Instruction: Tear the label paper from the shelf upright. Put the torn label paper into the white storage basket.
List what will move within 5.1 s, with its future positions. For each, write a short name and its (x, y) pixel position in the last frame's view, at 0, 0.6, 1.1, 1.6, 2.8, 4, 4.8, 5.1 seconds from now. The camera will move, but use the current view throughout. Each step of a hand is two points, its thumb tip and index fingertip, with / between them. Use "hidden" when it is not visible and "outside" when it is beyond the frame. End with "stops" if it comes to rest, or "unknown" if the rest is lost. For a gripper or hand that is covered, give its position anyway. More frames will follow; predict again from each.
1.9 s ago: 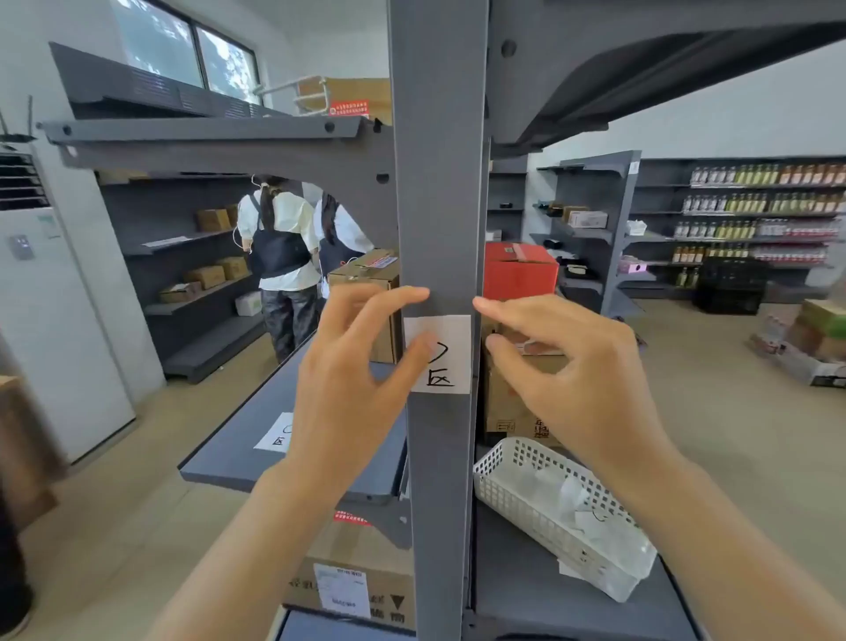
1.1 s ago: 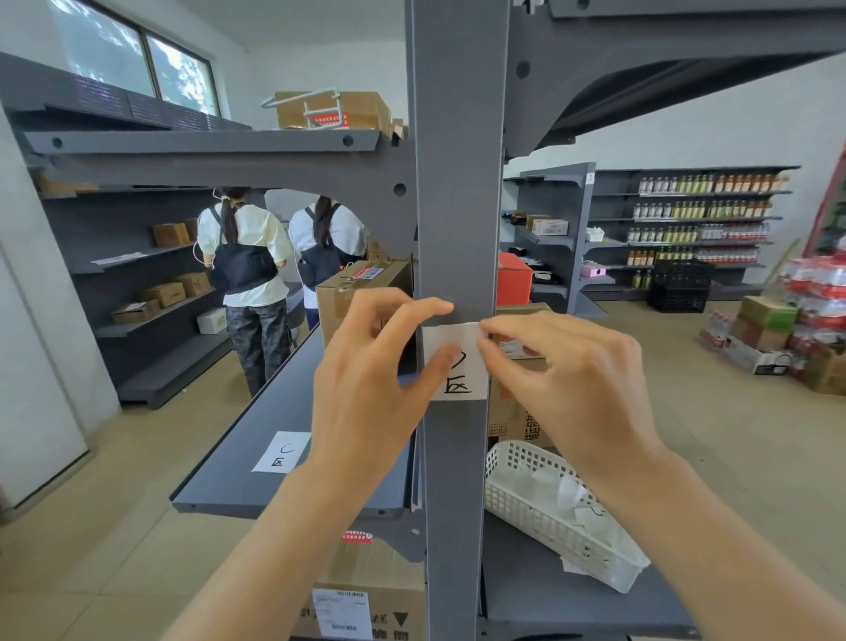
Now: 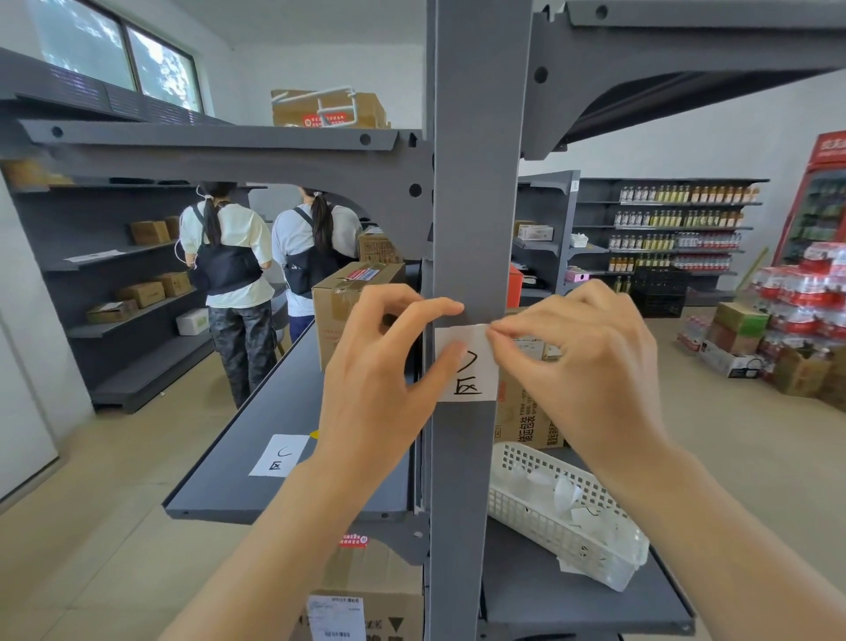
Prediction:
white handwritten paper label: (467, 363) (466, 374) (468, 386) (469, 359) (492, 341) (643, 429) (584, 492) hidden
left hand: (460, 346)/(450, 307) (458, 349)/(456, 341) (459, 372)/(457, 364) (472, 360)/(417, 270) (488, 350)/(491, 331) (626, 427)/(646, 428) (574, 456)/(578, 440) (576, 423)/(572, 404)
right hand: (501, 329)/(498, 333) (510, 350)/(514, 355) (484, 380)/(495, 382) (493, 341)/(518, 295) (498, 344)/(492, 341) (651, 429)/(640, 423) (592, 480)/(585, 490) (611, 429)/(595, 416)

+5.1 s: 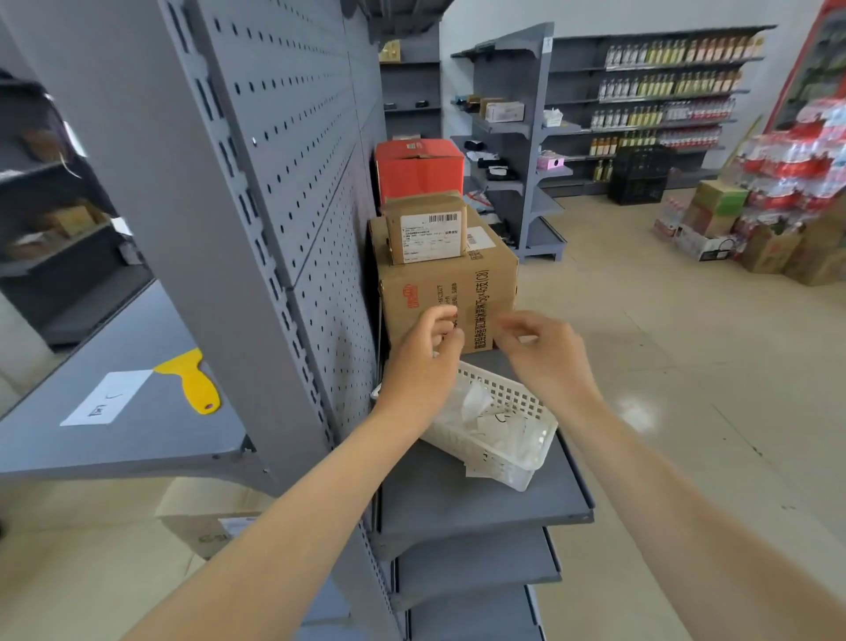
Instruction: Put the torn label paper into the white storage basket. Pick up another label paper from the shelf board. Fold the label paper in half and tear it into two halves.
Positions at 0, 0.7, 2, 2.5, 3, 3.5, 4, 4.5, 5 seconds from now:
white handwritten paper label: (107, 397) hidden (67, 399) outside outside outside outside outside outside
left hand: (457, 327)/(460, 304) outside (41, 377)/(45, 359) outside outside outside outside outside outside
right hand: (506, 329)/(491, 315) outside (37, 390)/(60, 362) outside outside outside outside outside outside

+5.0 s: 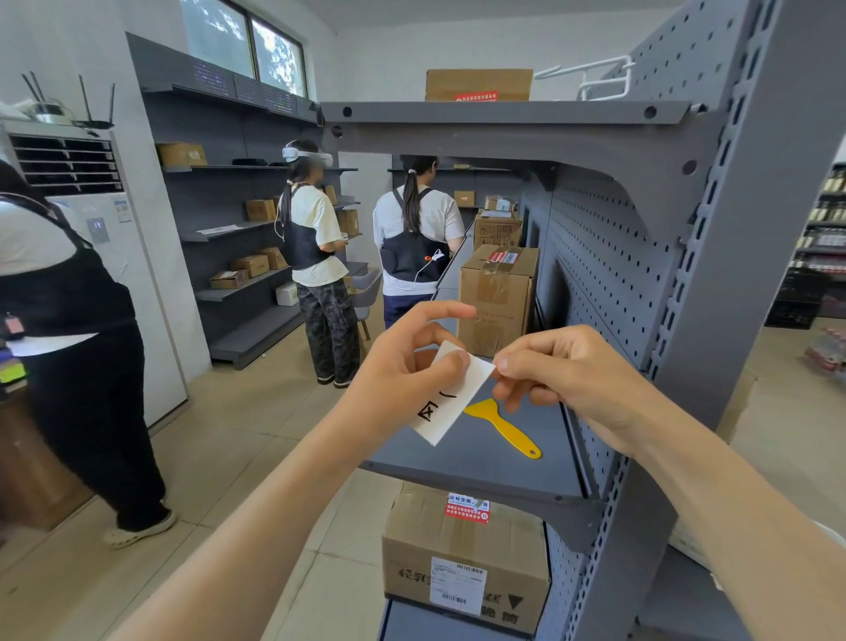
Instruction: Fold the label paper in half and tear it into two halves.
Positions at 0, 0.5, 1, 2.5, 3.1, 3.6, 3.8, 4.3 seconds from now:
white handwritten paper label: (448, 393) (444, 385) (443, 380) (443, 384) (465, 381) (469, 389) (473, 383) (484, 386)
left hand: (463, 350)/(477, 311) (458, 345)/(473, 310) (456, 342)/(461, 309) (452, 344)/(461, 319) (471, 344)/(476, 328) (468, 344)/(476, 330) (471, 345)/(480, 329) (481, 343)/(491, 326)
right hand: (494, 360)/(487, 379) (486, 354)/(479, 368) (489, 352)/(480, 370) (478, 348)/(469, 364) (485, 339)/(469, 352) (487, 338)/(472, 348) (490, 339)/(475, 348) (501, 336)/(484, 344)

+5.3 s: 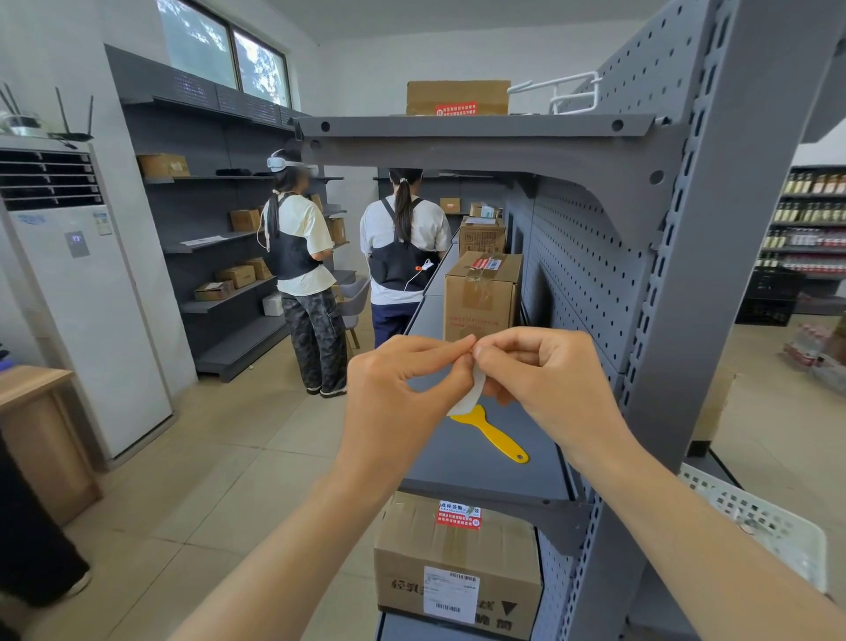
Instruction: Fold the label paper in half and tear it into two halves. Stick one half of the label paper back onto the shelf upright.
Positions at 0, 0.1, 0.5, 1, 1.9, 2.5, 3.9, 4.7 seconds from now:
white handwritten paper label: (468, 390) (467, 390) (469, 387) (486, 403) (480, 330) (715, 439) outside (752, 343)
blank white backing paper: hidden hidden hidden hidden (548, 341) outside hidden hidden
left hand: (466, 356)/(470, 335) (463, 357)/(467, 336) (468, 355)/(471, 332) (468, 357)/(475, 338) (444, 327)/(427, 308) (660, 392)/(659, 371) outside (703, 372)/(706, 372)
right hand: (478, 350)/(466, 356) (476, 351)/(466, 357) (477, 351)/(468, 354) (481, 352)/(472, 360) (592, 364)/(585, 371) outside outside (776, 330)/(759, 350)

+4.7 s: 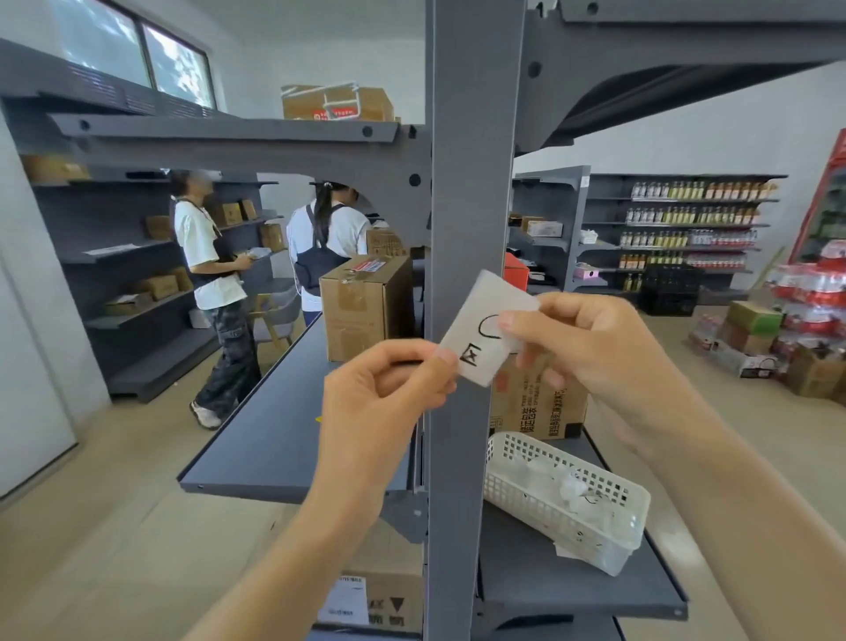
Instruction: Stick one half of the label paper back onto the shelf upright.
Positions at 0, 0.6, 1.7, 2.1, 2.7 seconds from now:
white handwritten paper label: (486, 328) (466, 340) stops
left hand: (448, 356)/(451, 356) (449, 360)/(444, 378) (450, 337)/(423, 292) (453, 371)/(427, 303) (452, 360)/(425, 295)
right hand: (501, 315)/(498, 334) (472, 317)/(487, 329) (471, 318)/(515, 325) (464, 373)/(505, 367) (468, 350)/(508, 356)

